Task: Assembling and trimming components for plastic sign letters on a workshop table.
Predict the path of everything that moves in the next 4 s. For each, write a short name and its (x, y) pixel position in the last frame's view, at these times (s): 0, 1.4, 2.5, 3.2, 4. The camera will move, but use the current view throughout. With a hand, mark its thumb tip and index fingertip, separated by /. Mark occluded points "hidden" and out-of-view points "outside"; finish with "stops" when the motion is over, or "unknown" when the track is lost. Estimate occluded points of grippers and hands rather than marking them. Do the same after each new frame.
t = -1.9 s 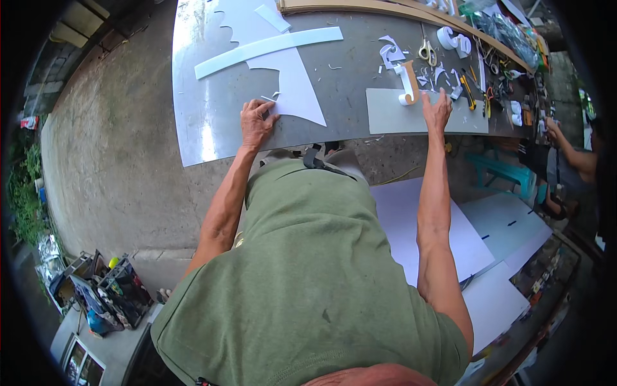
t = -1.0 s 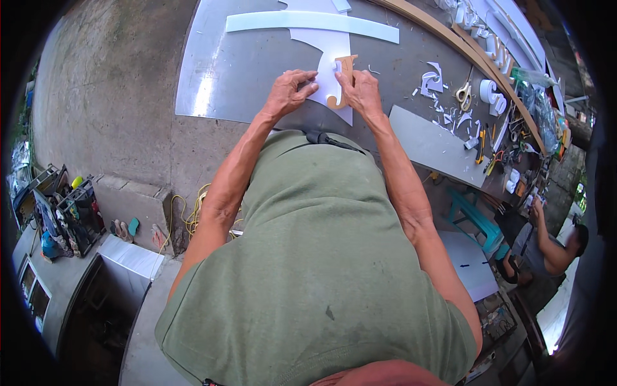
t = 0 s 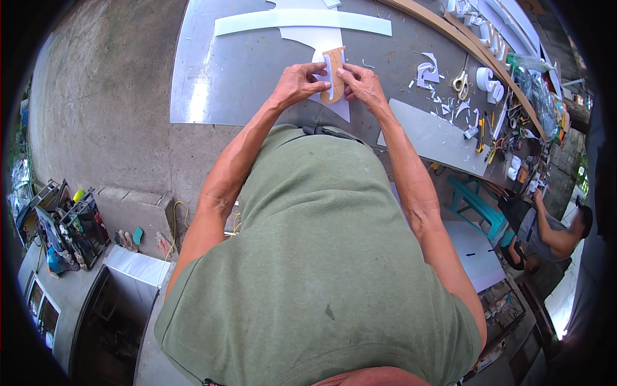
yellow and black utility knife: (481, 134) (476, 128) (334, 41) (330, 44) (344, 44)
left hand: (328, 86)/(322, 66) (346, 82)/(305, 63) (338, 80)/(316, 68) stops
right hand: (338, 71)/(342, 67) (469, 135)/(479, 130) (351, 46)/(335, 37) (353, 47)/(334, 40) (370, 48)/(348, 41)

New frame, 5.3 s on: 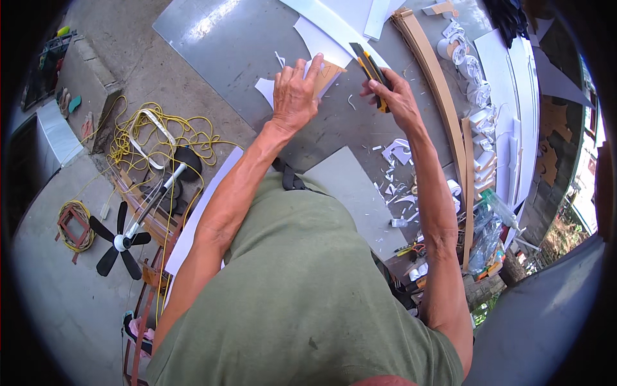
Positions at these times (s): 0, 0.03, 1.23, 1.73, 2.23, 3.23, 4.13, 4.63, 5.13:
tan and white letter J: (327, 75) (324, 73) (374, 137) stops
small pointed white plastic piece: hidden hidden hidden hidden hidden (313, 95) (312, 120) (328, 168) (330, 205)
large scalloped white plastic sheet: (323, 39) (323, 39) (323, 44) (323, 44) (326, 42) (347, 8) (347, 8) outside outside
yellow and black utility knife: (371, 74) (369, 72) (339, 69) (336, 68) (344, 76) (401, 137) stops
long white plastic strip: (335, 27) (335, 27) (335, 27) (335, 27) (335, 27) (335, 27) (335, 27) (345, 41) (350, 32)
left hand: (313, 94)/(316, 54) (311, 93)/(315, 54) (308, 102)/(302, 70) (308, 101)/(302, 65) (308, 99)/(293, 53) (309, 91)/(297, 66) (328, 101)/(324, 91) (300, 40)/outside (307, 18)/outside
right hand: (371, 85)/(368, 77) (368, 79)/(365, 72) (348, 82)/(345, 68) (348, 82)/(348, 73) (362, 95)/(360, 89) (340, 145)/(350, 126) (315, 123)/(326, 116) (334, 175)/(341, 166) (335, 212)/(343, 205)

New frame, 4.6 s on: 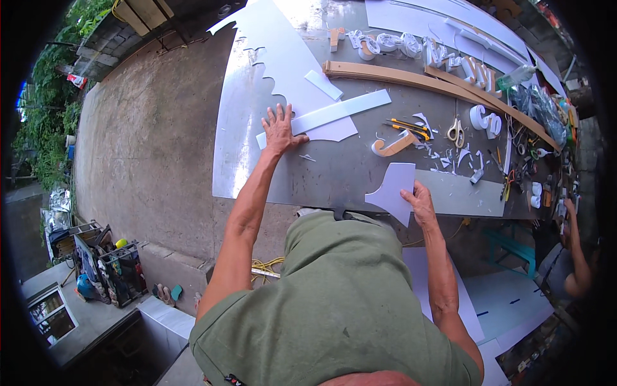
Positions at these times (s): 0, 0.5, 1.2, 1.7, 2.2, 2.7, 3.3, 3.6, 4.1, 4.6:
tan and white letter J: (395, 145) (395, 145) (395, 145) (395, 145) (395, 145) (396, 137) (416, 156) (425, 172) (407, 198) (413, 200)
small pointed white plastic piece: (395, 192) (422, 215) (435, 234) (437, 194) (430, 189) (433, 174) (431, 176) (436, 175) (446, 154) (453, 162)
large scalloped white plastic sheet: (287, 69) (291, 58) (304, 43) stops
gray rectangular cutting board: (453, 194) (453, 194) (453, 194) (452, 194) (459, 195) (460, 188) (486, 201) stops
long white plastic strip: (326, 115) (323, 107) (312, 92) stops
left hand: (306, 139)/(289, 104) (296, 125)/(290, 86) (287, 98)/(290, 79) (386, 208)/(405, 175) (390, 207)/(408, 170) (397, 163)/(399, 138) (412, 168)/(405, 153) (430, 179)/(413, 172) (402, 198)/(391, 195) (408, 200)/(396, 196)
right hand: (402, 192)/(401, 183) (428, 216)/(429, 207) (443, 236)/(447, 230) (450, 211)/(452, 208) (442, 206)/(451, 191) (446, 187)/(450, 175) (451, 186)/(450, 176) (446, 181)/(446, 163) (456, 167)/(455, 159) (464, 163)/(454, 166)

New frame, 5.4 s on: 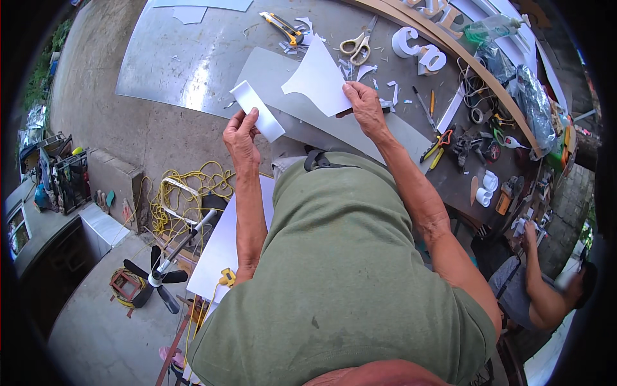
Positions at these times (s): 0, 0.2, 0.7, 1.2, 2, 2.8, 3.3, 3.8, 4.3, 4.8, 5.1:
tan and white letter J: (258, 110) (257, 112) (253, 113) (288, 102) (306, 87) (311, 82) (313, 85) (310, 84) (316, 79) (348, 78) (345, 88)
small pointed white plastic piece: (319, 79) (320, 75) (298, 76) (307, 70) (307, 70) (307, 70) (307, 70) (307, 70) (297, 87) (305, 91) (321, 94)
left hand: (253, 111)/(250, 107) (252, 112)/(249, 108) (252, 112)/(247, 108) (297, 101)/(286, 101) (294, 88)/(284, 75) (299, 81)/(290, 73) (295, 83)/(288, 74) (297, 87)/(289, 77) (291, 100)/(282, 76) (300, 115)/(274, 99) (303, 115)/(289, 91)
right hand: (344, 84)/(336, 87) (342, 86)/(340, 85) (328, 107)/(323, 94) (307, 127)/(310, 100) (329, 85)/(330, 80) (332, 80)/(330, 79) (345, 80)/(341, 81) (334, 97)/(337, 88) (329, 94)/(337, 87) (357, 92)/(359, 95) (347, 99)/(353, 106)

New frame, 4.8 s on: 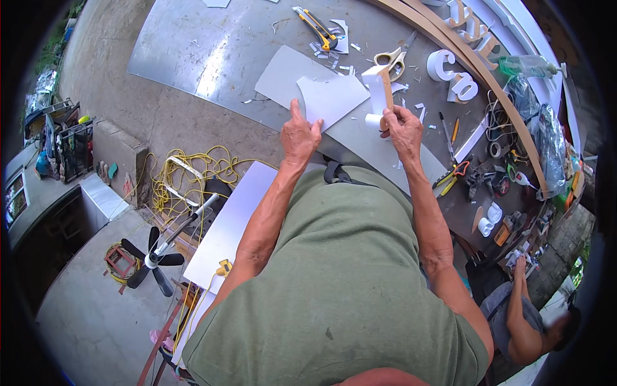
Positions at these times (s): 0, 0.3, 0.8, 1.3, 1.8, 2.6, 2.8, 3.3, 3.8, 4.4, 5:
tan and white letter J: (379, 95) (374, 104) (367, 106) (359, 100) (358, 99) (361, 95) (361, 97) (361, 100) stops
small pointed white plastic piece: (331, 98) (347, 105) (351, 98) (346, 98) (345, 95) (347, 104) (347, 104) (349, 112) stops
left hand: (322, 122)/(297, 101) (325, 124)/(314, 97) (337, 127)/(336, 111) (336, 131)/(336, 112) (336, 127)/(338, 108) (336, 128)/(339, 109) (336, 129)/(338, 108) (355, 80)/(346, 61) (353, 86)/(347, 73) (345, 88)/(346, 78) (348, 84)/(344, 78)
right hand: (384, 109)/(385, 111) (373, 116)/(377, 122) (366, 119)/(371, 127) (361, 114)/(368, 101) (354, 111)/(367, 102) (360, 106)/(371, 104) (359, 108)/(372, 106) (377, 119)/(382, 106) (365, 130)/(378, 102) (375, 131)/(380, 106) (384, 121)/(381, 107)

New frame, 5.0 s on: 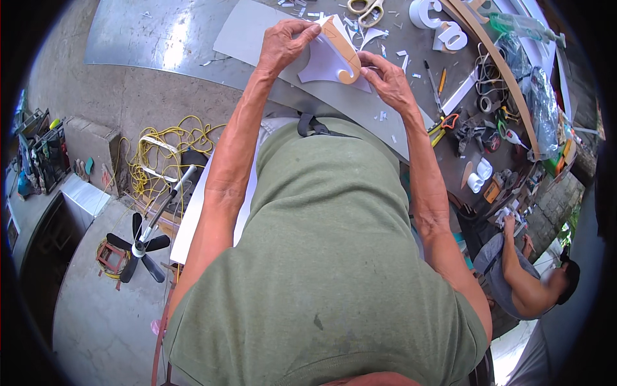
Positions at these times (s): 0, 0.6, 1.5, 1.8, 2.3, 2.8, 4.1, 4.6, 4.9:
tan and white letter J: (339, 48) (335, 48) (336, 50) (328, 53) (323, 58) stops
orange pencil: (443, 80) (443, 80) (443, 80) (443, 80) (443, 80) (441, 79) (326, 38) (328, 28) (324, 26)
left hand: (319, 32)/(314, 27) (314, 33)/(310, 27) (343, 81)/(336, 49) (337, 87)/(329, 54) (333, 91)/(325, 57) (333, 88)/(325, 55) (328, 92)/(324, 58) stops
right hand: (361, 70)/(358, 55) (352, 64)/(355, 55) (348, 69)/(354, 56) (341, 75)/(348, 61) (337, 75)/(343, 65) (443, 84)/(446, 83) (331, 40)/(334, 38) (336, 32)/(338, 32) (332, 27)/(331, 25)

